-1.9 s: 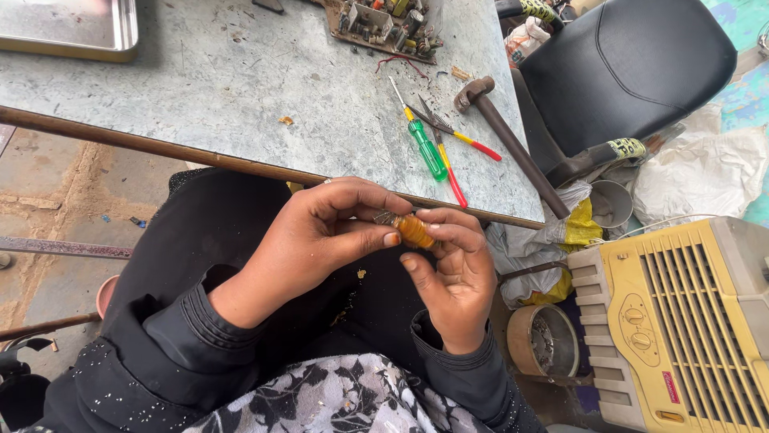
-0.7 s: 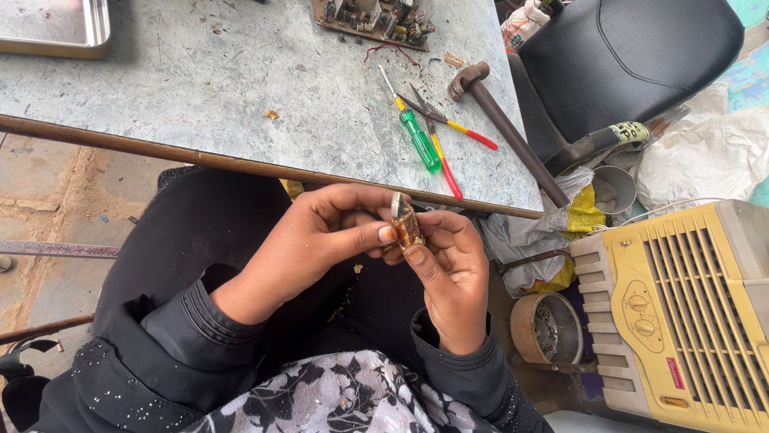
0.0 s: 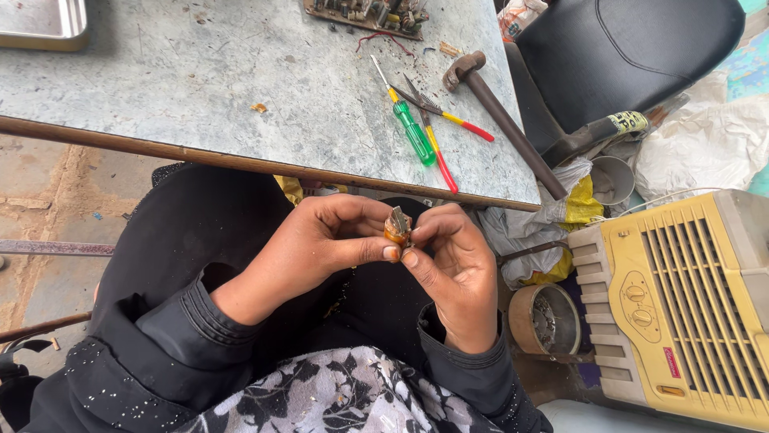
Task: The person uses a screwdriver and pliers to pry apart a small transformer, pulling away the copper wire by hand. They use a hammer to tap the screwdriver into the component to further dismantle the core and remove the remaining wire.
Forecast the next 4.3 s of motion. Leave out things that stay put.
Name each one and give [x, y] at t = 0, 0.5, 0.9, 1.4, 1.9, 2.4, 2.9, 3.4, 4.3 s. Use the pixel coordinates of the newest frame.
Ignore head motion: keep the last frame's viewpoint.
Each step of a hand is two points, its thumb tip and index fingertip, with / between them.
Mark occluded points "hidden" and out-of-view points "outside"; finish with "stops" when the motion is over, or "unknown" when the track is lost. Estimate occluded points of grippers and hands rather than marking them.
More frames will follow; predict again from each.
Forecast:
small copper-wound transformer: [398, 229] [397, 235] [389, 229] [379, 209] [390, 213] [388, 216] [389, 216] [283, 160] [200, 165]
green-handled screwdriver: [407, 117] [407, 117] [407, 117] [407, 117] [407, 117] [407, 117] [407, 117] [399, 106] [259, 259]
left hand: [389, 249]/[401, 221] [390, 256]/[400, 229] [383, 227]/[398, 220] [379, 224]/[388, 203] [385, 235]/[389, 212] [380, 229]/[390, 212] [382, 233]/[388, 209] [285, 152]/[300, 126] [70, 124]/[163, 186]
right hand: [406, 255]/[419, 236] [404, 255]/[416, 243] [407, 244]/[420, 242] [405, 234]/[407, 206] [404, 236]/[404, 224] [408, 233]/[402, 227] [395, 236]/[395, 226] [399, 127]/[408, 94] [263, 271]/[252, 207]

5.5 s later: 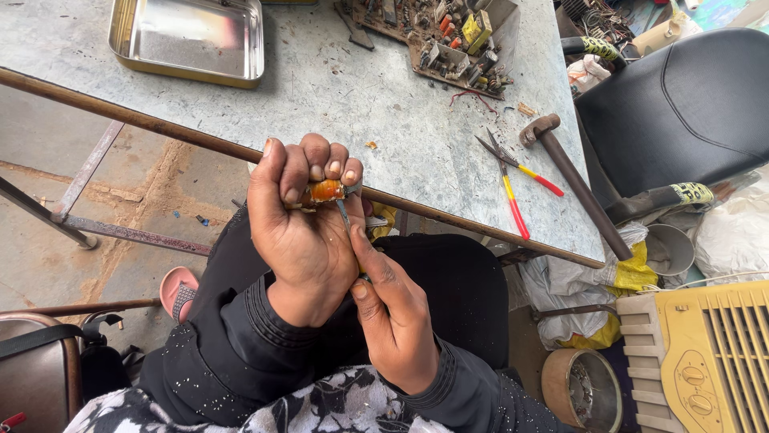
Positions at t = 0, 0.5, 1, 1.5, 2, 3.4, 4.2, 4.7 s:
small copper-wound transformer: [326, 191] [334, 208] [326, 204] [325, 207] [330, 204] [347, 217] [347, 212] [337, 206]
green-handled screwdriver: [363, 274] [417, 298] [381, 296] [369, 285] [372, 299] [388, 301] [376, 296] [374, 295]
left hand: [264, 147]/[287, 199] [252, 159]/[297, 208] [232, 156]/[292, 203] [260, 158]/[291, 209] [249, 154]/[297, 201] [267, 172]/[316, 211] [288, 171]/[314, 215] [270, 165]/[302, 212]
right hand: [358, 283]/[358, 232] [420, 306]/[433, 253] [379, 304]/[370, 243] [367, 300]/[359, 241] [376, 308]/[366, 249] [386, 309]/[377, 252] [375, 305]/[366, 254] [373, 303]/[365, 253]

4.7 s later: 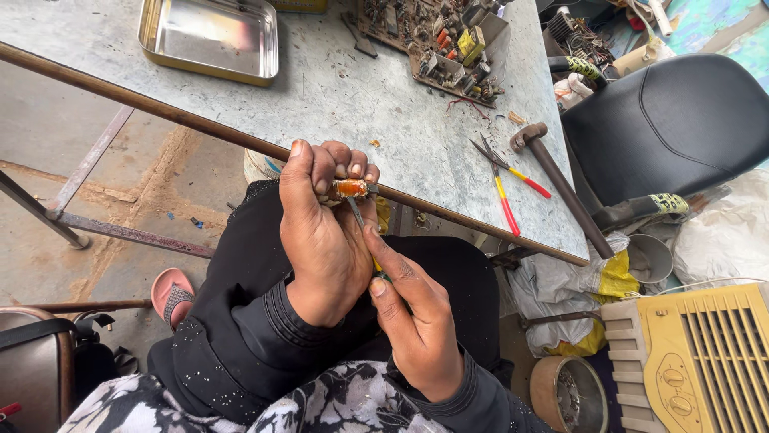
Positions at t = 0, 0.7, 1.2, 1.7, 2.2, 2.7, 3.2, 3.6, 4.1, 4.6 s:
small copper-wound transformer: [350, 189] [357, 212] [359, 210] [359, 211] [369, 208] [399, 206] [398, 216] [396, 219] [399, 222] [393, 221]
green-handled screwdriver: [381, 274] [401, 295] [394, 294] [394, 294] [408, 291] [418, 283] [424, 286] [430, 287] [428, 287] [414, 287]
left hand: [290, 148]/[317, 193] [283, 166]/[330, 203] [285, 165]/[330, 206] [285, 171]/[330, 208] [302, 173]/[352, 199] [369, 167]/[412, 179] [375, 170]/[418, 189] [374, 166]/[421, 189] [382, 172]/[428, 201] [361, 176]/[407, 204]
right hand: [378, 284]/[372, 236] [403, 309]/[402, 261] [391, 303]/[388, 251] [387, 306]/[385, 251] [406, 295]/[409, 244] [410, 290]/[411, 243] [421, 298]/[421, 252] [425, 298]/[424, 251] [424, 295]/[422, 246] [408, 293]/[410, 247]

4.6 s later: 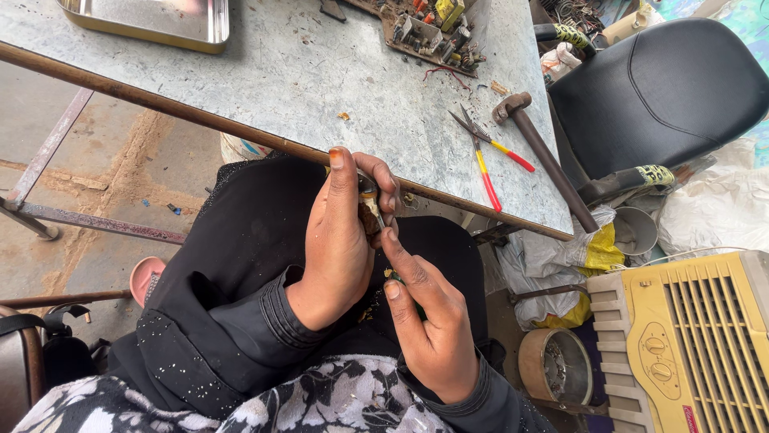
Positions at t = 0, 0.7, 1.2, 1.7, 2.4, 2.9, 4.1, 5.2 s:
small copper-wound transformer: [369, 204] [390, 227] [380, 210] [385, 202] [374, 181] [410, 211] [448, 217] [418, 189]
green-handled screwdriver: [394, 275] [454, 272] [413, 278] [408, 279] [423, 266] [495, 273] [492, 226] [461, 220]
left hand: [331, 156]/[385, 185] [351, 190]/[405, 184] [354, 175]/[399, 149] [358, 190]/[405, 166] [357, 179]/[379, 130] [377, 167]/[438, 147] [444, 231]/[464, 224] [419, 203]/[426, 174]
right hand: [389, 282]/[389, 233] [433, 288]/[439, 239] [403, 289]/[402, 239] [398, 289]/[397, 237] [398, 273]/[406, 223] [492, 281]/[513, 228] [463, 219]/[475, 219] [445, 234]/[457, 191]

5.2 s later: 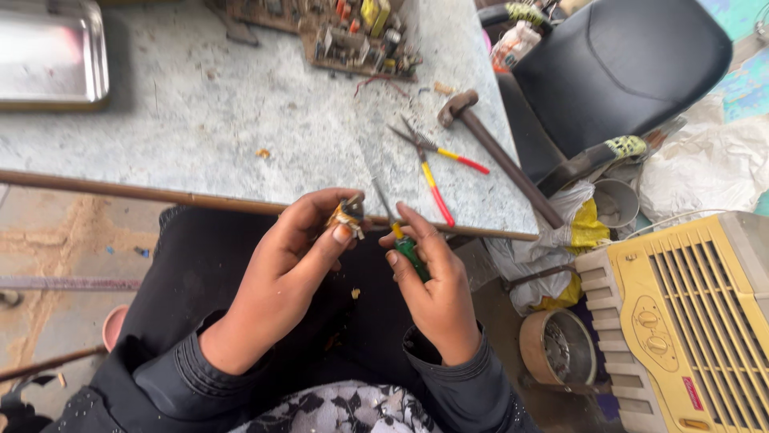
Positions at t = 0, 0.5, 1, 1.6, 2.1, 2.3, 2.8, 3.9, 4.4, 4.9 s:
small copper-wound transformer: [347, 218] [326, 148] [338, 96] [323, 77] [341, 107] [339, 98] [336, 97] [340, 111] [330, 100] [325, 102]
green-handled screwdriver: [402, 242] [383, 166] [385, 125] stops
left hand: [348, 235]/[356, 198] [324, 172]/[329, 145] [330, 161]/[347, 106] [327, 131]/[339, 155] [348, 151]/[348, 151] [349, 156]/[344, 126] [339, 150]/[340, 111] [335, 155]/[339, 125] [340, 162]/[344, 124] [333, 151]/[335, 121]
right hand: [393, 256]/[400, 206] [378, 174]/[377, 141] [347, 151]/[368, 152] [384, 168]/[386, 177] [364, 160]/[363, 129] [376, 155]/[381, 132] [359, 177]/[374, 144] [373, 173]/[368, 151] [364, 157]/[354, 137] [348, 176]/[352, 141]

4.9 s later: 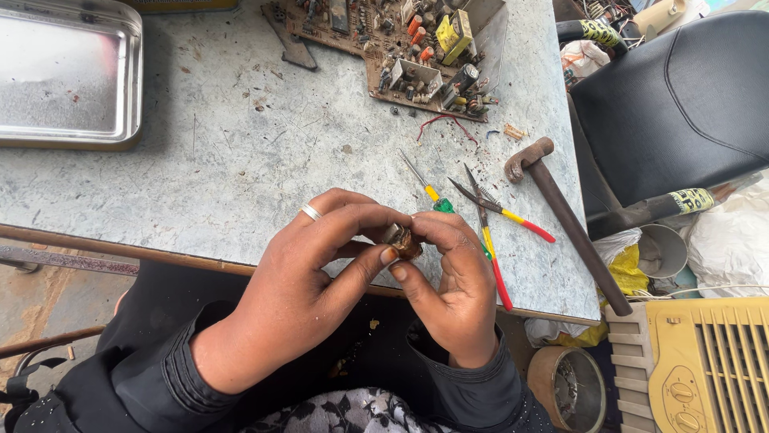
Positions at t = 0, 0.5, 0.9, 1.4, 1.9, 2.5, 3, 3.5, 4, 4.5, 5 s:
small copper-wound transformer: [402, 241] [402, 238] [408, 224] [427, 229] [442, 249] [442, 249] [440, 226] [448, 229] [459, 244] [463, 259] [468, 285]
green-handled screwdriver: [446, 208] [446, 208] [446, 208] [446, 208] [460, 224] [446, 169] [423, 177] [425, 180] [435, 177] [430, 163] [422, 163]
left hand: [389, 255]/[398, 220] [384, 263]/[398, 213] [382, 255]/[386, 221] [388, 264]/[397, 208] [471, 244]/[481, 235] [451, 156]/[446, 97] [417, 176]/[423, 120] [431, 179]/[433, 135] [440, 189]/[451, 134] [438, 188]/[457, 169] [435, 189]/[454, 169]
right hand: [397, 265]/[409, 227] [399, 255]/[404, 220] [427, 257]/[424, 224] [491, 269]/[521, 221] [556, 231]/[574, 205] [414, 258]/[435, 210] [399, 249]/[407, 213] [397, 249]/[406, 214] [397, 251]/[408, 216] [399, 250]/[409, 220] [395, 255]/[408, 228]

